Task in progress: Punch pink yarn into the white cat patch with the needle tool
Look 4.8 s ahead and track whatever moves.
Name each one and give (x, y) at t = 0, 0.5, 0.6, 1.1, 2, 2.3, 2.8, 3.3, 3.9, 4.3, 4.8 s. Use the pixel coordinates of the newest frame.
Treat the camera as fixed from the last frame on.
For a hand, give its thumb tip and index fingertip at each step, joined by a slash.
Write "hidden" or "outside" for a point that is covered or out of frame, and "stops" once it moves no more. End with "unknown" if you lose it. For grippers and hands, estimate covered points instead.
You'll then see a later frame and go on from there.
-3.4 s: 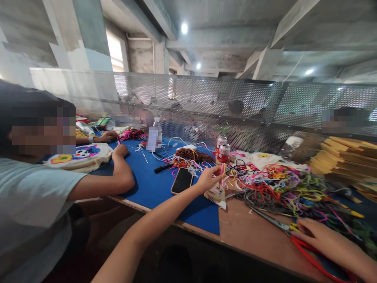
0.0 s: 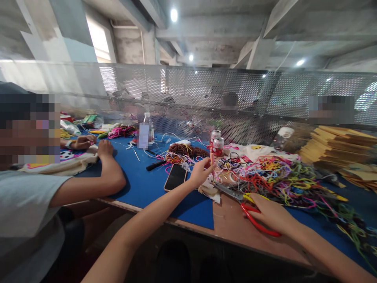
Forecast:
red and yellow scissors: (246, 201) (245, 199) (245, 199) (245, 200) (257, 202) (255, 202) (265, 204) stops
white cat patch in embroidery hoop: (210, 188) (210, 188) (210, 188) (210, 188) (210, 188) (210, 188) (210, 188) (210, 189) (217, 173) (218, 168) (222, 167)
left hand: (216, 165)/(212, 168) (216, 165)/(211, 169) (216, 165)/(211, 169) (216, 165)/(212, 168) (207, 166)/(209, 166) (205, 167)/(207, 167) (192, 165)/(193, 166) (210, 178)/(206, 175) (212, 160)/(209, 164) (217, 171)/(211, 161) (204, 168)/(209, 161)
right hand: (248, 209)/(246, 201) (249, 207)/(245, 196) (249, 206)/(246, 195) (248, 206)/(244, 199) (258, 206)/(257, 205) (258, 205)/(263, 206) (218, 173)/(219, 177) (214, 181)/(214, 183) (221, 166)/(218, 168) (224, 164)/(221, 165) (229, 161)/(225, 163)

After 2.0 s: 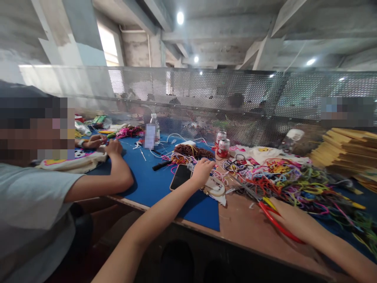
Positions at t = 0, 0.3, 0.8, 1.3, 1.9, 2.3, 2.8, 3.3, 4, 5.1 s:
red and yellow scissors: (265, 205) (262, 205) (273, 207) stops
white cat patch in embroidery hoop: (215, 187) (215, 187) (215, 187) (216, 190) (224, 174) (225, 169) (228, 168) (225, 173) (222, 176) (223, 176)
left hand: (213, 167)/(214, 167) (210, 168)/(212, 167) (198, 166)/(199, 167) (215, 179)/(211, 176) (218, 161)/(215, 165) (223, 172)/(217, 162) (210, 168)/(215, 162) (220, 165)/(217, 167) (222, 176)/(218, 174) (222, 170)/(225, 171)
right hand: (265, 209)/(265, 208) (266, 208)/(271, 209) (224, 174)/(225, 178) (220, 182)/(220, 184) (227, 167)/(224, 169) (231, 165)/(227, 167) (236, 163)/(232, 165) (227, 169)/(224, 166) (221, 177)/(219, 172) (221, 175)/(219, 172)

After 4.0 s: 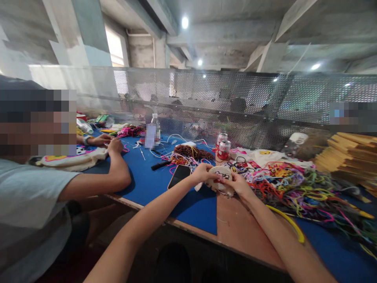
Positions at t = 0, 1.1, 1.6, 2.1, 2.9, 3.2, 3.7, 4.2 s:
left hand: (221, 178)/(218, 176) (222, 171)/(224, 172) (223, 177)/(224, 175) (222, 176)/(217, 176) (219, 183)/(217, 173) (219, 183)/(217, 174) (217, 185)/(217, 173) (218, 186)/(218, 172)

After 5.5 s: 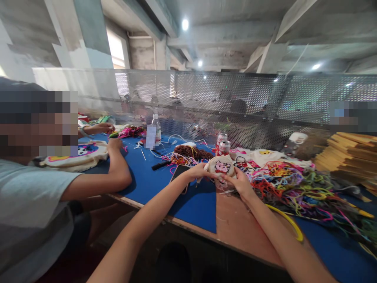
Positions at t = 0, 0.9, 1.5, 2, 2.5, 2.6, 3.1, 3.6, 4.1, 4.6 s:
white cat patch in embroidery hoop: (222, 167) (230, 163) (230, 162) (226, 166) (234, 166) (233, 167) (225, 166) (222, 169) (222, 175) (217, 179)
left hand: (218, 178)/(218, 173) (204, 151)/(206, 158) (222, 177)/(222, 173) (195, 155)/(195, 151) (188, 156)/(189, 149) (192, 157)/(195, 151) (218, 167)/(215, 169) (215, 164)/(214, 165) (219, 173)/(217, 174) (217, 180)/(216, 178)
right hand: (221, 174)/(224, 167) (229, 169)/(233, 162) (229, 168)/(231, 163) (231, 167)/(231, 164) (241, 164)/(240, 160) (241, 164)/(238, 161) (232, 167)/(231, 161) (227, 172)/(226, 166) (220, 176)/(220, 170) (216, 182)/(215, 172)

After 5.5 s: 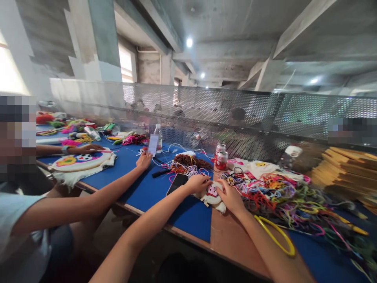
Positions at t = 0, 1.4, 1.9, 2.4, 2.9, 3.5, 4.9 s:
white cat patch in embroidery hoop: (213, 193) (210, 203) (210, 204) (210, 204) (210, 205) (210, 206) (219, 189)
left hand: (212, 182)/(208, 185) (215, 186)/(206, 192) (213, 188)/(208, 191) (213, 188)/(208, 191) (214, 187)/(207, 194) (213, 190)/(209, 193) (216, 181)/(210, 182)
right hand: (217, 187)/(216, 181) (215, 189)/(214, 190) (216, 191)/(214, 193) (216, 191)/(214, 193) (216, 191)/(215, 194) (216, 193)/(214, 195) (221, 181)/(221, 180)

